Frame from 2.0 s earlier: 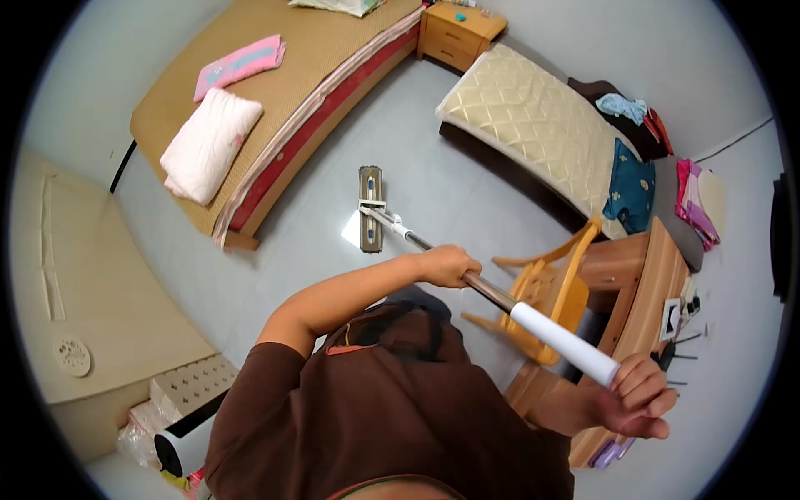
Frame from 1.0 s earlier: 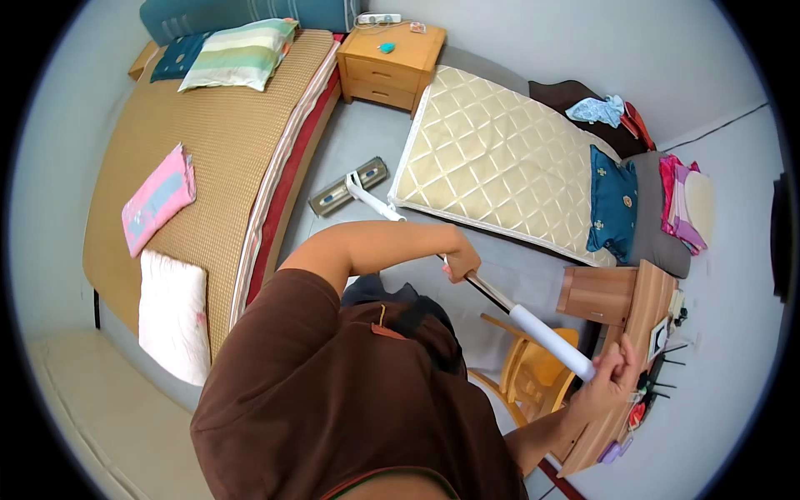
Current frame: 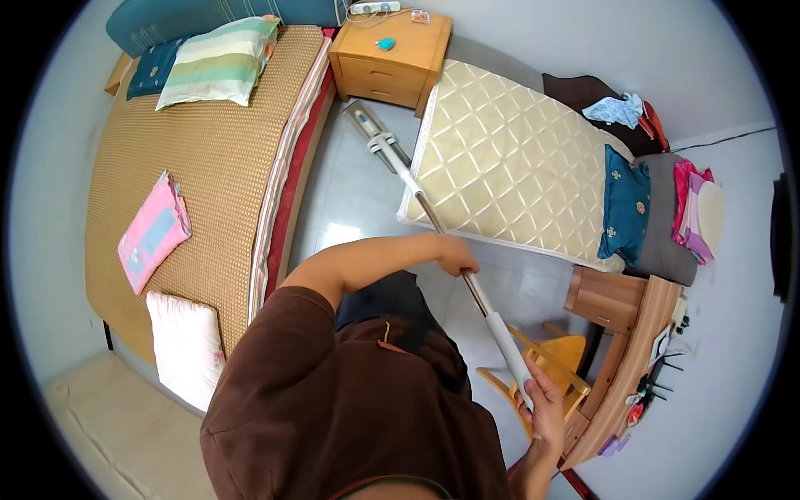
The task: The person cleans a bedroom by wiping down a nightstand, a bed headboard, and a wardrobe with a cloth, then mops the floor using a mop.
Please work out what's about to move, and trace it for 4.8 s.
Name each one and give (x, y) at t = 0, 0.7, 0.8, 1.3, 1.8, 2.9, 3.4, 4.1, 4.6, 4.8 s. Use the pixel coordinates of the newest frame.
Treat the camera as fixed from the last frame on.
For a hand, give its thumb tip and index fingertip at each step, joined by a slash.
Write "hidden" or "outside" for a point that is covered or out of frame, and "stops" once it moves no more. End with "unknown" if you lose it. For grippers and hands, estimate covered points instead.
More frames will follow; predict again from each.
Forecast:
flat mop with white and metal handle: (442, 232) (449, 234) (444, 228) (405, 207) (435, 299) (429, 307) (380, 223) (449, 364) (457, 375) (455, 349)
left hand: (458, 277)/(462, 271) (440, 244)/(449, 240) (441, 236)/(450, 232) (405, 198)/(408, 196) (432, 282)/(437, 277) (428, 294)/(434, 289) (377, 210)/(383, 201) (450, 343)/(442, 343) (499, 356)/(496, 353) (498, 332)/(497, 328)
right hand: (526, 382)/(526, 361) (498, 361)/(501, 325) (490, 345)/(495, 310) (420, 303)/(415, 280) (502, 401)/(492, 394) (475, 409)/(480, 381) (427, 299)/(413, 272) (561, 395)/(530, 392) (606, 420)/(590, 417) (592, 424)/(578, 417)

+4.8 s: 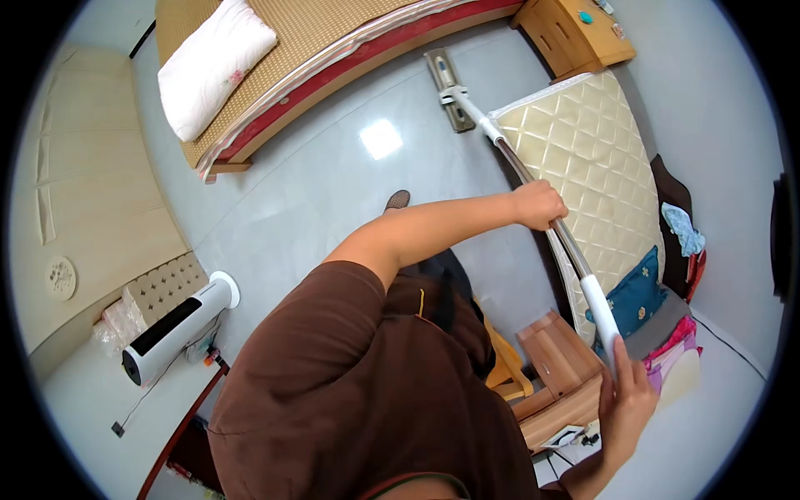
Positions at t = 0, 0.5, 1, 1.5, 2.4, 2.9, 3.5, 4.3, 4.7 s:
flat mop with white and metal handle: (525, 176) (528, 200) (455, 231) (486, 153) (448, 251) (510, 163) (434, 112) (365, 240) (396, 283)
left hand: (548, 221)/(551, 216) (530, 204)/(531, 199) (446, 227)/(446, 223) (519, 193)/(521, 190) (450, 244)/(450, 240) (516, 168)/(516, 165) (456, 114)/(451, 110) (375, 213)/(364, 219) (410, 257)/(399, 259)
right hand: (611, 375)/(622, 337) (608, 348)/(605, 298) (573, 314)/(564, 282) (625, 347)/(625, 295) (577, 343)/(572, 306) (580, 309)/(584, 258) (471, 202)/(451, 184) (464, 303)/(442, 301) (525, 340)/(502, 338)

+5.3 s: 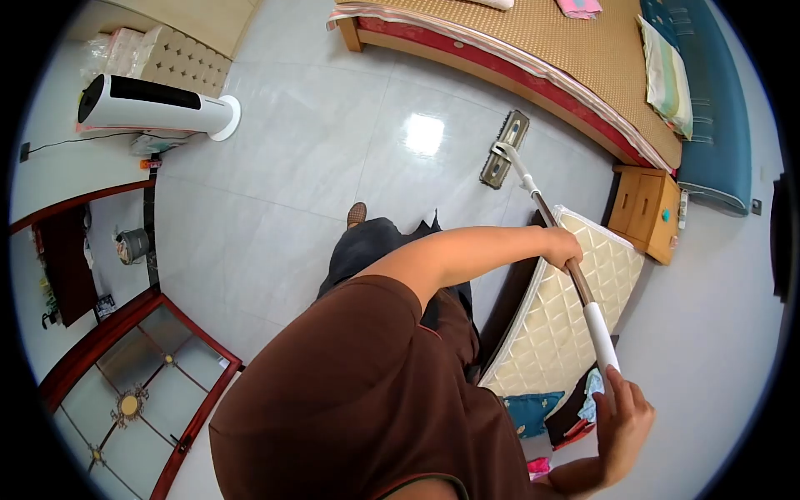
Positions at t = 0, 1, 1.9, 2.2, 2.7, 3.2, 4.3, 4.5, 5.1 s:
flat mop with white and metal handle: (556, 229) (422, 255) (596, 257) (580, 256) (441, 252) (523, 269) (526, 254) (492, 214) (337, 239)
left hand: (563, 272)/(565, 265) (432, 253)/(428, 248) (586, 263)/(585, 254) (571, 257)/(566, 251) (423, 240)/(419, 235) (496, 248)/(497, 246) (503, 244)/(509, 246) (482, 198)/(481, 199) (281, 254)/(283, 257)
right hand: (601, 404)/(614, 372) (550, 408)/(546, 383) (626, 364)/(637, 342) (641, 389)/(655, 363) (527, 340)/(526, 323) (577, 378)/(582, 366) (514, 364)/(521, 359) (453, 282)/(474, 283) (156, 321)/(167, 325)

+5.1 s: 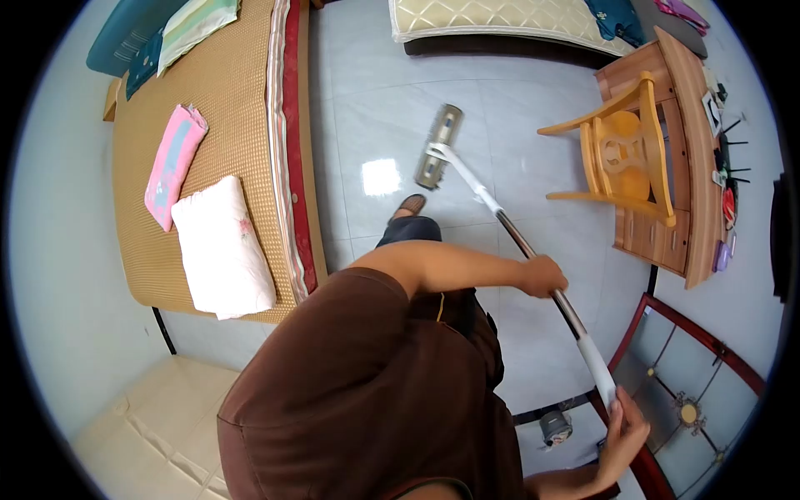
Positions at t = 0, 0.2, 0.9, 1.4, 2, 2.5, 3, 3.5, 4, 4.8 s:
flat mop with white and metal handle: (529, 252) (535, 265) (360, 110) (346, 143) (392, 207) (368, 68) (343, 39) (343, 90) (339, 67) (340, 6)
left hand: (551, 295)/(553, 292) (550, 311)/(551, 307) (363, 117)/(368, 115) (349, 145)/(357, 142) (417, 261)/(433, 259) (377, 88)/(385, 82) (350, 50)/(355, 48) (358, 105)/(364, 100) (355, 82)/(358, 76) (344, 20)/(350, 19)
right hand: (620, 404)/(623, 392) (611, 435)/(623, 418) (382, 152)/(394, 139) (366, 226)/(380, 207) (448, 406)/(468, 397) (412, 81)/(424, 59) (343, 62)/(358, 50) (323, 158)/(345, 134) (320, 116)/(337, 99) (325, 16)/(340, 13)

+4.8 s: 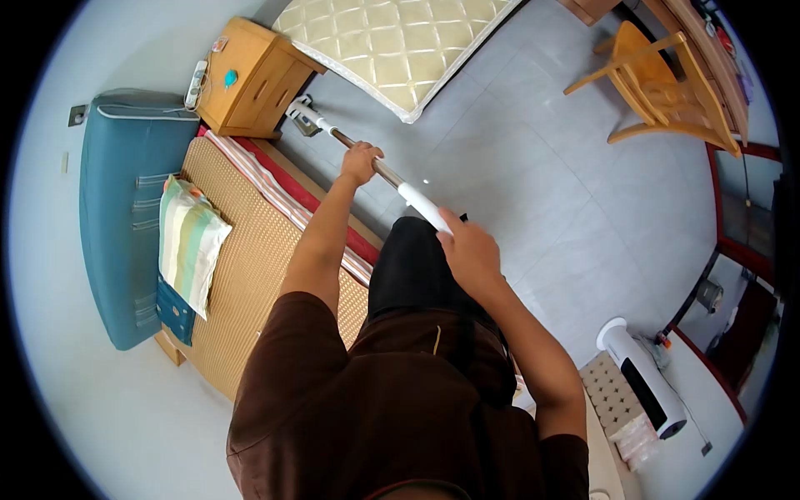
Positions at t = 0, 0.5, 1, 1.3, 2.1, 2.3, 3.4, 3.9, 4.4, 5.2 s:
flat mop with white and metal handle: (384, 170) (467, 250) (448, 228) (502, 290) (619, 354) (627, 332) (645, 339) (644, 386) (624, 380) (621, 379)
left hand: (375, 164)/(380, 157) (455, 240)/(468, 236) (430, 215)/(441, 210) (486, 283)/(499, 278) (602, 325)/(610, 325) (607, 300)/(612, 299) (629, 333)/(638, 336) (628, 376)/(630, 377) (600, 360)/(605, 361) (599, 358)/(600, 360)
right hand: (441, 234)/(445, 212) (534, 354)/(539, 331) (495, 321)/(497, 303) (551, 382)/(551, 366) (641, 428)/(652, 418) (646, 411)/(658, 401) (648, 434)/(651, 426) (630, 475)/(636, 467) (623, 457)/(632, 452) (588, 458)/(600, 458)

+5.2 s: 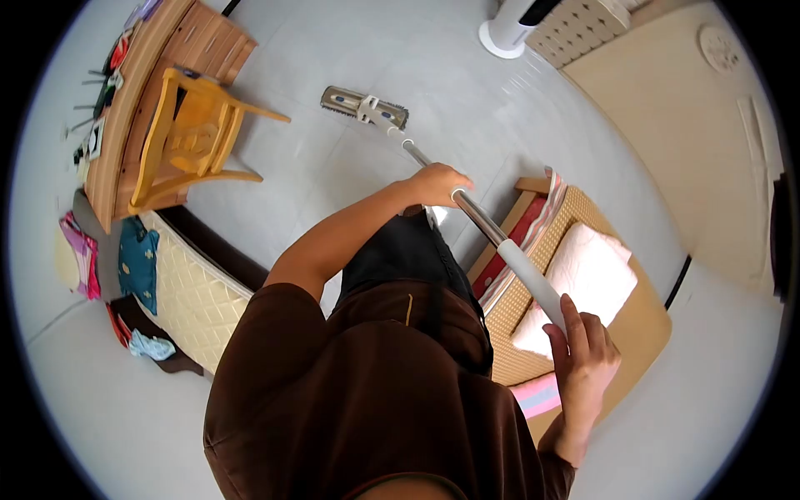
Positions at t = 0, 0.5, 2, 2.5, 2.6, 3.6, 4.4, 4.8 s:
flat mop with white and metal handle: (466, 204) (487, 331) (458, 186) (435, 381) (430, 390) (454, 197) (442, 307) (524, 253)
left hand: (461, 204)/(467, 193) (493, 362)/(507, 358) (437, 175)/(439, 170) (411, 409)/(416, 403) (403, 420)/(409, 415) (445, 184)/(448, 179) (429, 300)/(433, 297) (498, 245)/(501, 247)
right hand: (548, 330)/(568, 299) (533, 485)/(547, 472) (470, 305)/(496, 285) outside outside (447, 311)/(471, 299) (375, 461)/(407, 456) (498, 371)/(516, 372)

